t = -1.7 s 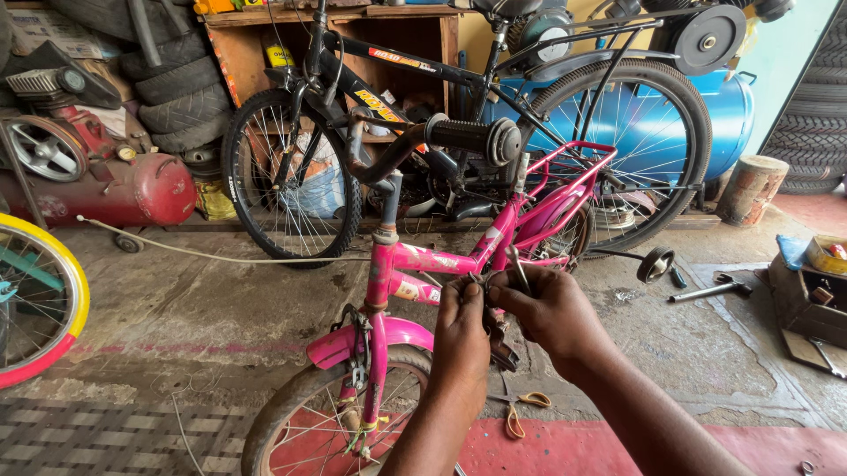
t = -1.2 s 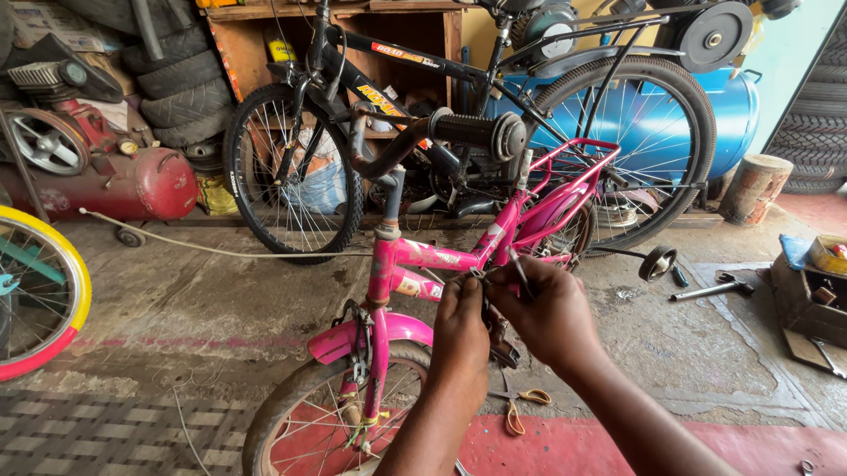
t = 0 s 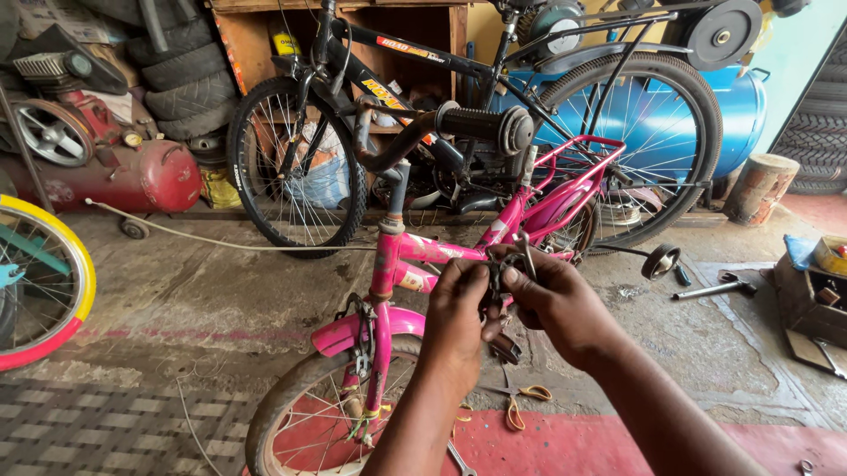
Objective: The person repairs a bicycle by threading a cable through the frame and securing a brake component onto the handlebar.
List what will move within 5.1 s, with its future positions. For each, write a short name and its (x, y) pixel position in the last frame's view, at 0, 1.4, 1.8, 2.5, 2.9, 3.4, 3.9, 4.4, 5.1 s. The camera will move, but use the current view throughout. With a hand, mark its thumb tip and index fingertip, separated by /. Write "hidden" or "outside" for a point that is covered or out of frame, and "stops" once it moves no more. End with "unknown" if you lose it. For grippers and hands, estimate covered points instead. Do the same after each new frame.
small steel spanner: (527, 257) (576, 252) (521, 269) (507, 257) (497, 284) (503, 278) (492, 280) (479, 284) (524, 256)
black metal brake clamp: (496, 275) (456, 257) (495, 303) (477, 281) (443, 262) (450, 265) (455, 262) (439, 258) (478, 282)
left hand: (481, 266)/(492, 266) (461, 268)/(453, 264) (487, 271)/(511, 296) (454, 272)/(471, 267) (429, 261)/(452, 258) (436, 259)/(462, 258) (444, 262)/(465, 263) (425, 255)/(451, 251) (463, 262)/(484, 271)
right hand: (506, 273)/(492, 262) (562, 257)/(564, 239) (509, 281)/(506, 277) (511, 226)/(490, 233) (487, 294)/(483, 281) (494, 281)/(484, 256) (489, 286)/(481, 268) (472, 292)/(472, 283) (514, 266)/(521, 274)

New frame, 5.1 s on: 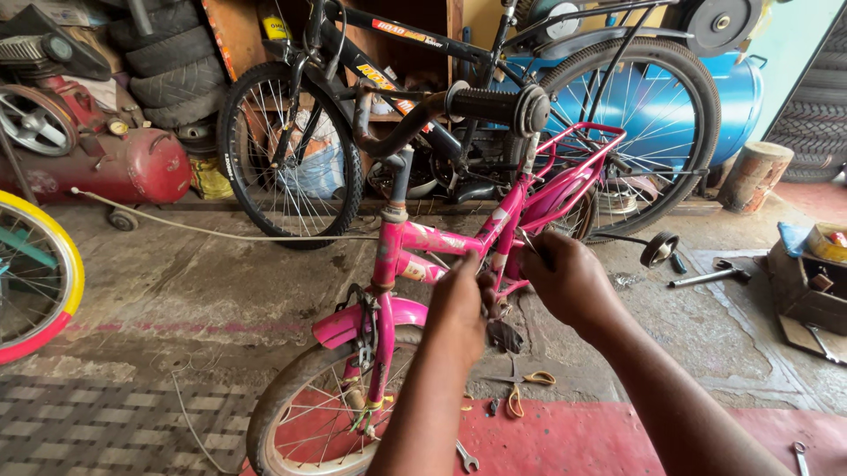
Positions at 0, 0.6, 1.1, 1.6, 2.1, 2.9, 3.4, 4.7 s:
small steel spanner: (529, 243) (481, 263) (535, 226) (544, 221) (491, 268) (387, 390) (328, 460) (214, 298)
black metal brake clamp: (482, 271) (603, 327) (758, 399) (758, 399) (758, 399) hidden hidden hidden
small silver bolt: hidden hidden (497, 242) (497, 242) (455, 238) (338, 326) (258, 346) (174, 323)
left hand: (467, 251)/(489, 260) (433, 228)/(457, 223) (491, 245)/(505, 231) (499, 254)/(506, 228) (453, 246)/(466, 239) (336, 333)/(356, 328) (246, 346)/(258, 334) (158, 320)/(184, 341)
right hand: (520, 254)/(527, 262) (487, 271)/(484, 261) (517, 236)/(512, 240) (532, 227)/(515, 232) (478, 280)/(478, 277) (447, 458)/(441, 452) (329, 474)/(328, 463) (199, 321)/(194, 309)

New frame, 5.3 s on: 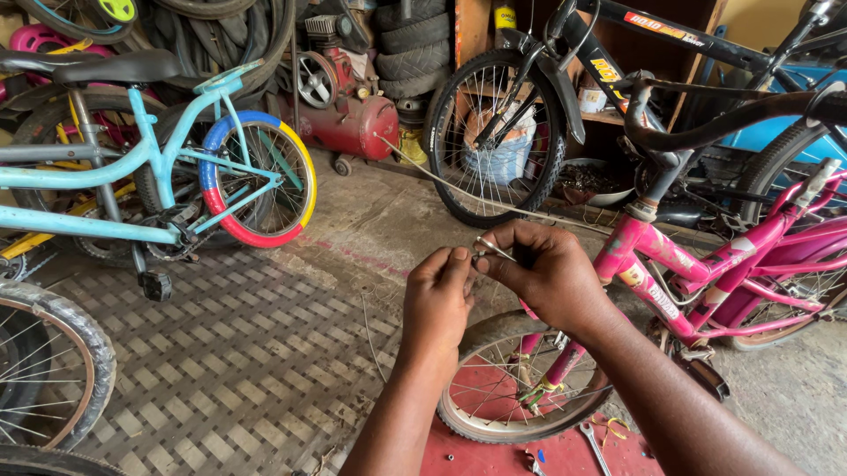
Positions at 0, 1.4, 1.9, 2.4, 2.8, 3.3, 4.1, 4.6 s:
small steel spanner: (495, 249) hidden hidden (520, 462) (430, 390) (470, 287) (525, 277) (527, 277)
small silver bolt: (474, 257) hidden hidden hidden hidden (433, 311) (459, 286) (462, 287)
small metal nut: (450, 457) (450, 457) hidden hidden hidden (452, 320) (482, 294) hidden
left hand: (465, 249)/(479, 268) (408, 412)/(407, 423) (450, 451)/(440, 444) (424, 442)/(423, 450) (385, 383)/(389, 382) (446, 316)/(450, 297) (469, 296)/(477, 272) (478, 293)/(480, 286)
right hand: (483, 267)/(484, 250) (508, 465)/(514, 466) (524, 448)/(539, 445) (517, 464)/(516, 461) (425, 397)/(425, 390) (461, 299)/(463, 293) (495, 301)/(485, 288) (501, 294)/(496, 287)

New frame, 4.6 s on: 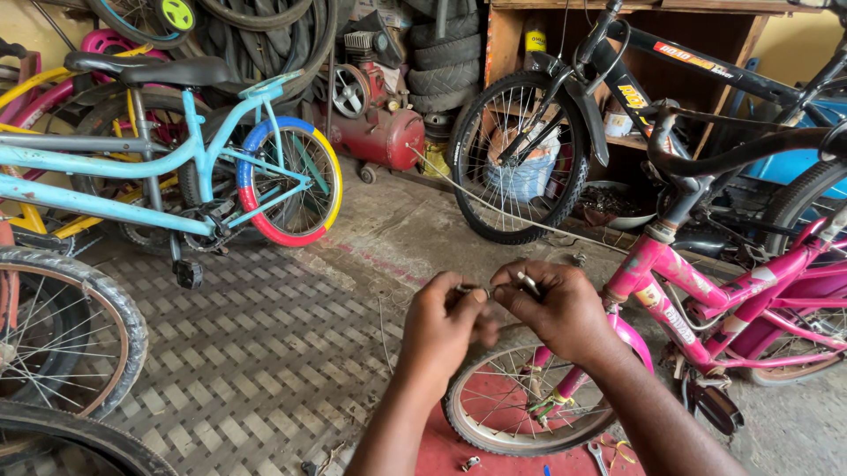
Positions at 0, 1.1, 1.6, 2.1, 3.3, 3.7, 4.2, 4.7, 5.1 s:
pink child's bicycle: (648, 257) (648, 257) (648, 257) (648, 257) (644, 259) (669, 253) (695, 281) (733, 317) (803, 347)
small steel spanner: (527, 283) hidden hidden hidden hidden outside outside outside hidden
small silver bolt: (466, 288) (27, 407) hidden hidden hidden hidden hidden hidden hidden
black brake lever: hidden hidden hidden hidden hidden hidden hidden (761, 151) outside
left hand: (481, 295)/(483, 289) (31, 409)/(24, 404) outside outside (600, 336)/(579, 301) (540, 346)/(526, 306) (609, 340)/(588, 309) (729, 103)/(748, 115) (829, 93)/(846, 128)
right hand: (502, 297)/(498, 290) (449, 291)/(440, 282) unknown

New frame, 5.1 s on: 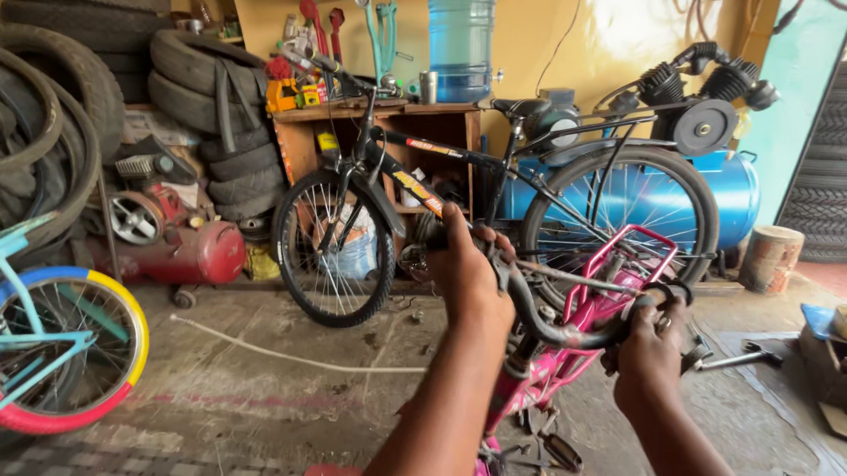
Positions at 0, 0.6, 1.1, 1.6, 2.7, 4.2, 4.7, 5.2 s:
pink child's bicycle: (510, 383) (543, 415) (529, 420) (517, 427) (512, 382) (502, 352) stops
small steel spanner: hidden hidden hidden hidden (503, 304) (495, 271) (492, 265) (490, 263)
black brake lever: (498, 264) (523, 297) (505, 283) (501, 265) (471, 262) (474, 243) stops
left hand: (445, 209)/(467, 228) (505, 273)/(513, 265) (483, 265)/(498, 270) (472, 255)/(503, 268) (437, 249)/(462, 253) (437, 255)/(457, 245) (440, 253)/(462, 245) (446, 256)/(467, 244)
right hand: (646, 303)/(662, 293) (623, 281)/(627, 275) (499, 310)/(529, 308) (499, 277)/(513, 280) (472, 272)/(484, 265) (467, 260)/(475, 226) stops

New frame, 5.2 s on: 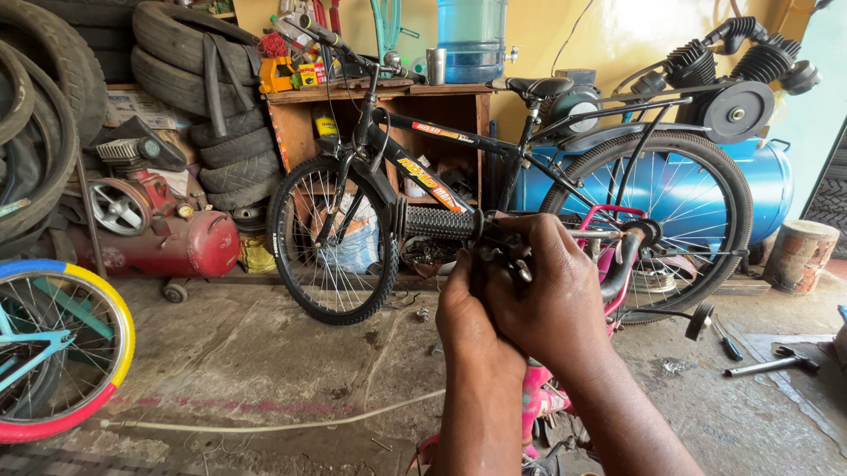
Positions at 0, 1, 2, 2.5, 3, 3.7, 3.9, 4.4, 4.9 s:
pink child's bicycle: (535, 387) (542, 374) (537, 381) (537, 381) (530, 379) (523, 385) (517, 382) (527, 384) (531, 392)
small steel spanner: (523, 270) (554, 267) (556, 268) (547, 268) (532, 250) (527, 248) (531, 249) (542, 229) (587, 224)
black brake lever: (500, 241) (498, 239) (501, 240) (502, 242) (502, 239) (497, 239) (493, 239) (483, 238) (488, 245)
left hand: (460, 253)/(487, 238) (465, 258)/(481, 247) (467, 256)/(480, 249) (457, 251)/(480, 255) (463, 248)/(477, 243) (468, 235)/(478, 242) (469, 233)/(481, 233) (453, 245)/(476, 254) (465, 249)/(470, 252)
right hand: (485, 262)/(508, 222) (513, 272)/(507, 227) (518, 273)/(507, 226) (509, 270)/(508, 207) (487, 258)/(505, 209) (482, 259)/(495, 211) (473, 263)/(491, 211) (499, 218)/(498, 208) (557, 208)/(538, 208)

